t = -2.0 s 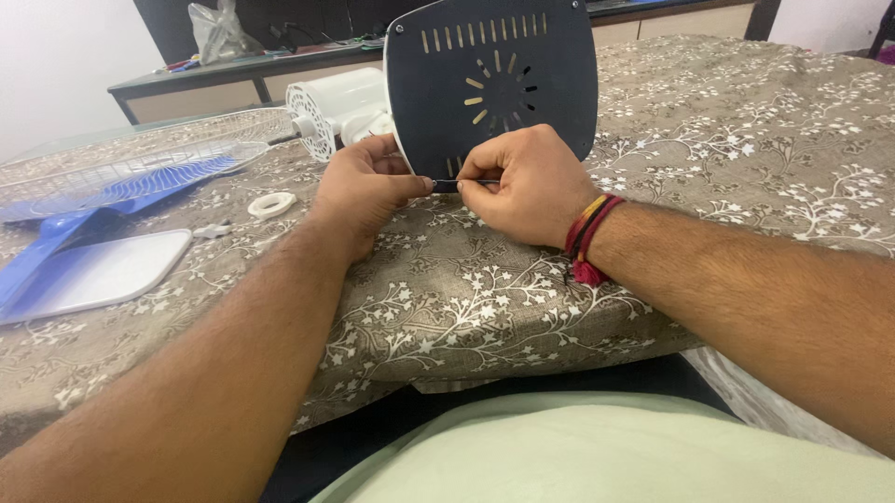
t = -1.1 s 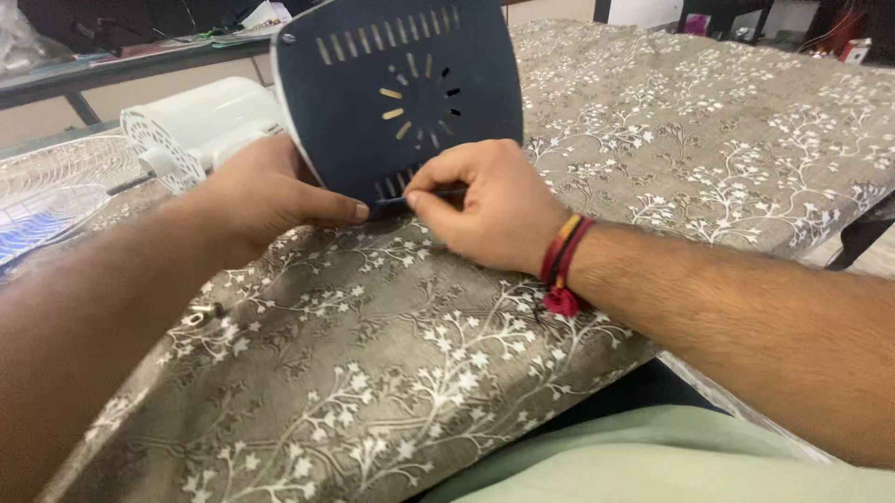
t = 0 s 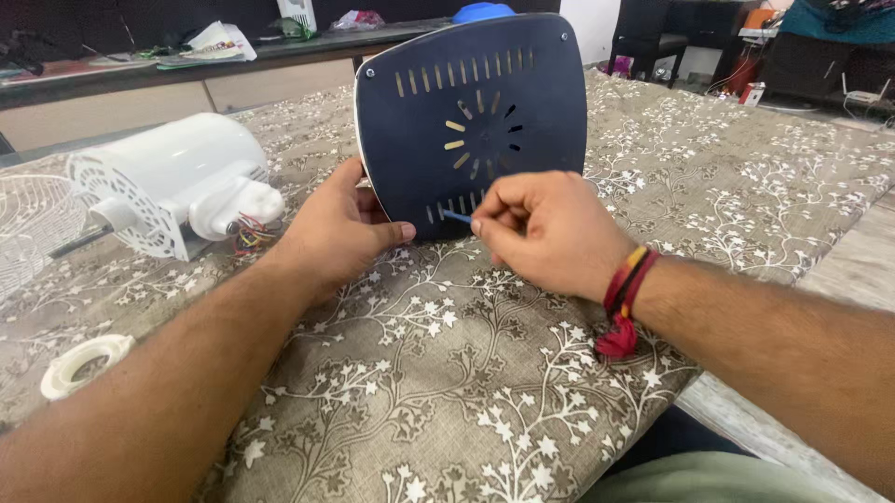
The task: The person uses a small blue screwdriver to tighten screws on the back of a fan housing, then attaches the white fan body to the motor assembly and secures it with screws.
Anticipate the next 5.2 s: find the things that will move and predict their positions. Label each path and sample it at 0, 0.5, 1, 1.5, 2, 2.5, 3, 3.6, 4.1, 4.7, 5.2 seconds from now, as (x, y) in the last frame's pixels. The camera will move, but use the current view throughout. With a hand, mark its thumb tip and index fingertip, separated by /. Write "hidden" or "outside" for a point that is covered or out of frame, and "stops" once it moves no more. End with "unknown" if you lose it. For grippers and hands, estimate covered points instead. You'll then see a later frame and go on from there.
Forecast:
fan base with dark vented plate: (477, 129) (505, 125) stops
small thin blue screwdriver tool: (471, 221) (472, 241) (464, 238) (463, 237) (465, 238) (445, 237) (448, 231) stops
left hand: (407, 232)/(394, 163) (426, 232)/(429, 168) (428, 234)/(429, 172) (429, 234)/(431, 173) (429, 234)/(428, 170) (427, 237)/(430, 174) (424, 233)/(425, 174) stops
right hand: (482, 228)/(487, 239) (479, 252)/(480, 249) (468, 250)/(473, 245) (467, 245)/(474, 245) (472, 250)/(476, 249) (466, 244)/(466, 247) (463, 234)/(464, 245) (466, 232)/(460, 226) (465, 233)/(456, 231) (469, 227)/(450, 224) (460, 232)/(458, 230)

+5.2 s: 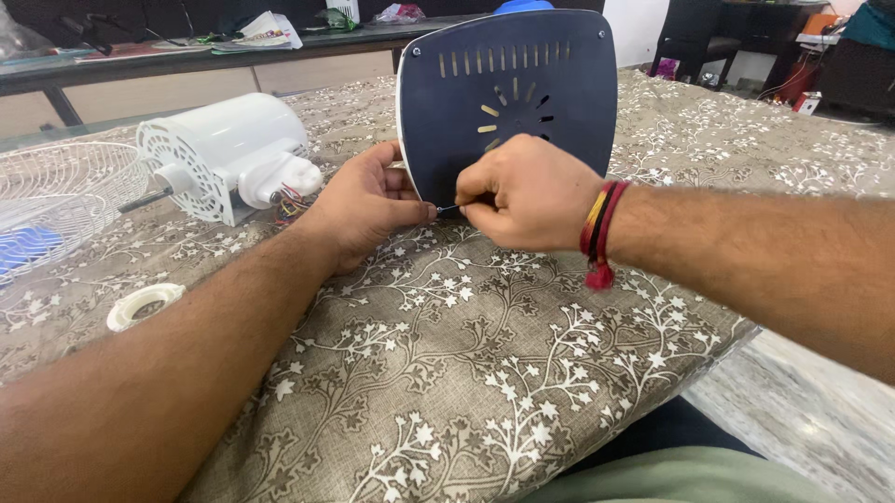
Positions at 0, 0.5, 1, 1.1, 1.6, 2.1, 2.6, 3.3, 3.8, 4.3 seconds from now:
fan base with dark vented plate: (510, 112) (509, 113) (506, 107) (499, 107) (452, 129) (475, 145) (461, 145) (461, 152) (449, 150) (449, 161)
small thin blue screwdriver tool: (457, 207) (457, 198) (474, 203) (476, 191) (453, 228) (441, 257) (431, 275) (408, 285) (420, 291) (430, 297)
left hand: (431, 214)/(433, 158) (425, 212)/(427, 159) (434, 210)/(428, 160) (430, 213)/(418, 163) (386, 242)/(370, 192) (399, 272)/(381, 208) (391, 269)/(372, 208) (390, 285)/(371, 216) (382, 279)/(356, 214) (373, 283)/(355, 221)
right hand: (471, 210)/(468, 209) (466, 206)/(471, 216) (491, 211)/(472, 214) (485, 204)/(478, 211) (481, 229)/(463, 225) (461, 268)/(472, 277) (446, 280)/(458, 290) (426, 286)/(423, 300) (404, 252)/(390, 260) (444, 288)/(422, 292)

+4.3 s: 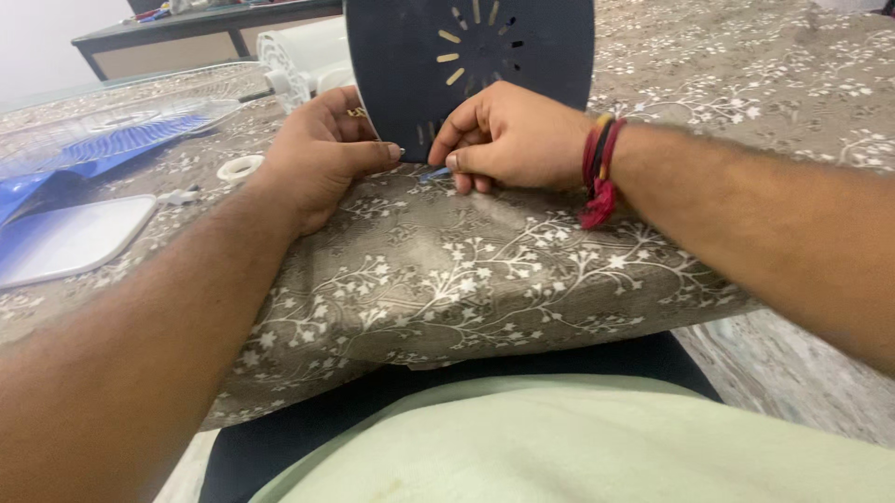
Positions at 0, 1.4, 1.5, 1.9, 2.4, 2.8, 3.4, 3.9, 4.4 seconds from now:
small thin blue screwdriver tool: (442, 172) (417, 143) (418, 143) (417, 144) (400, 135) (404, 144) (410, 157) (413, 160) (415, 163)
left hand: (394, 151)/(389, 101) (389, 155)/(383, 99) (388, 157)/(381, 102) (390, 156)/(381, 101) (390, 140)/(380, 94) (373, 117)/(379, 100) (379, 116)/(381, 103) (368, 87)/(374, 109) (367, 83)/(374, 109)
right hand: (453, 163)/(437, 168) (436, 141)/(425, 135) (436, 144)/(426, 136) (433, 143)/(424, 137) (406, 119)/(407, 123) (432, 131)/(422, 140) (435, 153)/(424, 150) (433, 156)/(425, 166) (392, 148)/(397, 168)

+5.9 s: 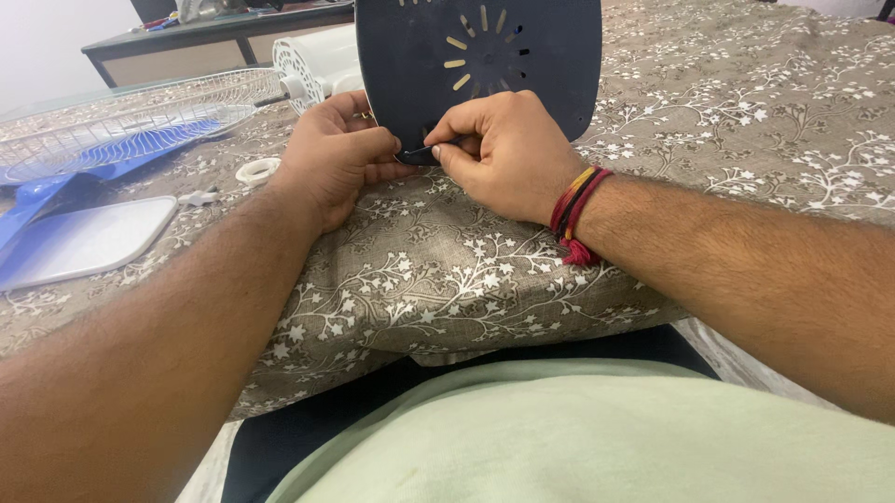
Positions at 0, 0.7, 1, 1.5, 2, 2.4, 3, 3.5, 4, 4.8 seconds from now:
small thin blue screwdriver tool: (424, 149) (431, 151) (430, 150) (428, 150) (428, 140) (428, 132) (427, 121) (424, 139) (423, 138) (413, 153)
left hand: (397, 143)/(394, 103) (400, 141)/(396, 100) (399, 141)/(395, 101) (401, 141)/(395, 102) (384, 95)/(399, 110) (387, 89)/(396, 109) stops
right hand: (442, 151)/(436, 150) (449, 153)/(446, 155) (441, 150)/(439, 150) (441, 153)/(439, 150) (450, 165)/(454, 164) (403, 156)/(388, 155) (446, 119)/(440, 113) (448, 144)/(440, 137) (443, 137)/(440, 134) (422, 164)/(422, 165)

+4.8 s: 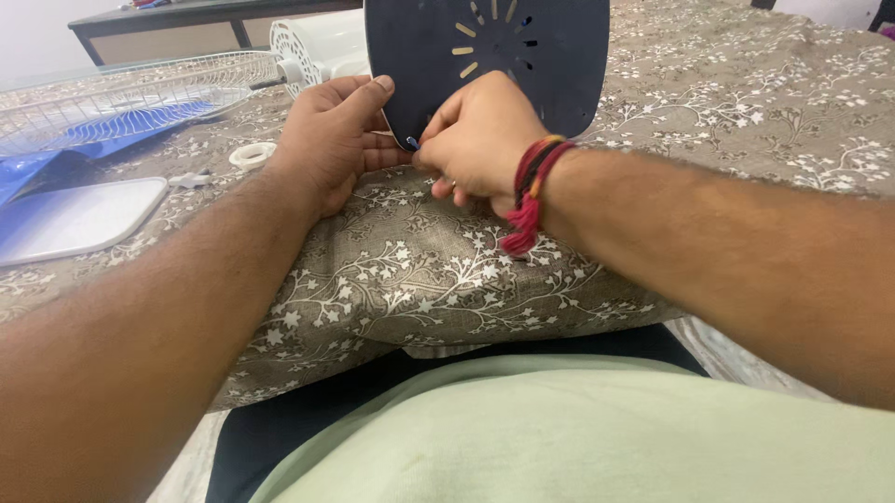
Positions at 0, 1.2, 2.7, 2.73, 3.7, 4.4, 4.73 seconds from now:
small thin blue screwdriver tool: (415, 144) (413, 126) (403, 104) (403, 105) (401, 108) (411, 127) (417, 129)
right hand: (424, 155)/(424, 156) (435, 105)/(434, 113) (418, 95)/(413, 90) (418, 94)/(412, 90) (428, 86)/(421, 93) (446, 135)/(431, 137) (439, 136)/(438, 140)

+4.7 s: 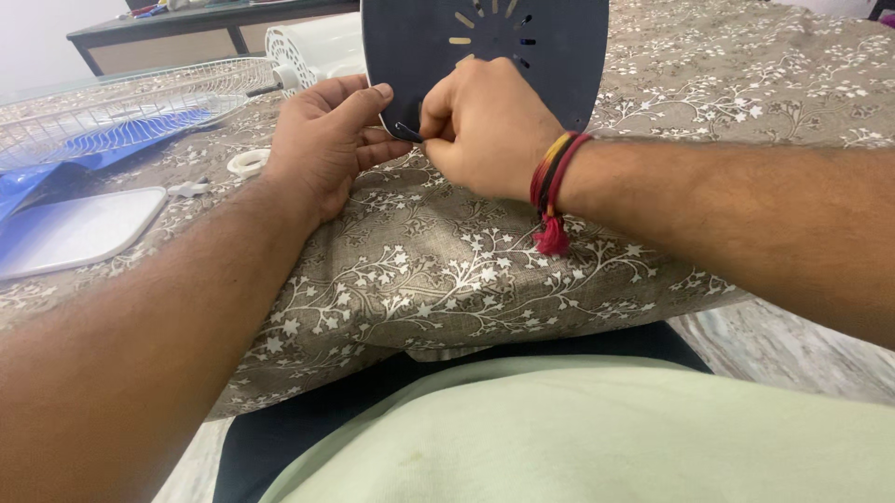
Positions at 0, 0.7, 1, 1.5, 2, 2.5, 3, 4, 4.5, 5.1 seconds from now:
small thin blue screwdriver tool: (413, 133) (416, 125) (417, 121) (419, 115) (404, 123) (405, 131) (413, 131) (428, 129) (439, 119) (431, 130)
left hand: (384, 83)/(392, 89) (371, 70)/(364, 95) (374, 73)/(369, 98) (376, 73)/(389, 96) (381, 76)/(396, 96) (381, 74)/(396, 103) (377, 77)/(389, 104) (384, 72)/(404, 107) stops
right hand: (435, 140)/(434, 144) (384, 139)/(383, 145) (383, 123)/(362, 125) (434, 116)/(425, 110) (423, 123)/(420, 119) (424, 132)/(412, 130) (410, 101)/(408, 121) (453, 121)/(434, 120) (462, 118)/(455, 115) (453, 134)/(459, 144)

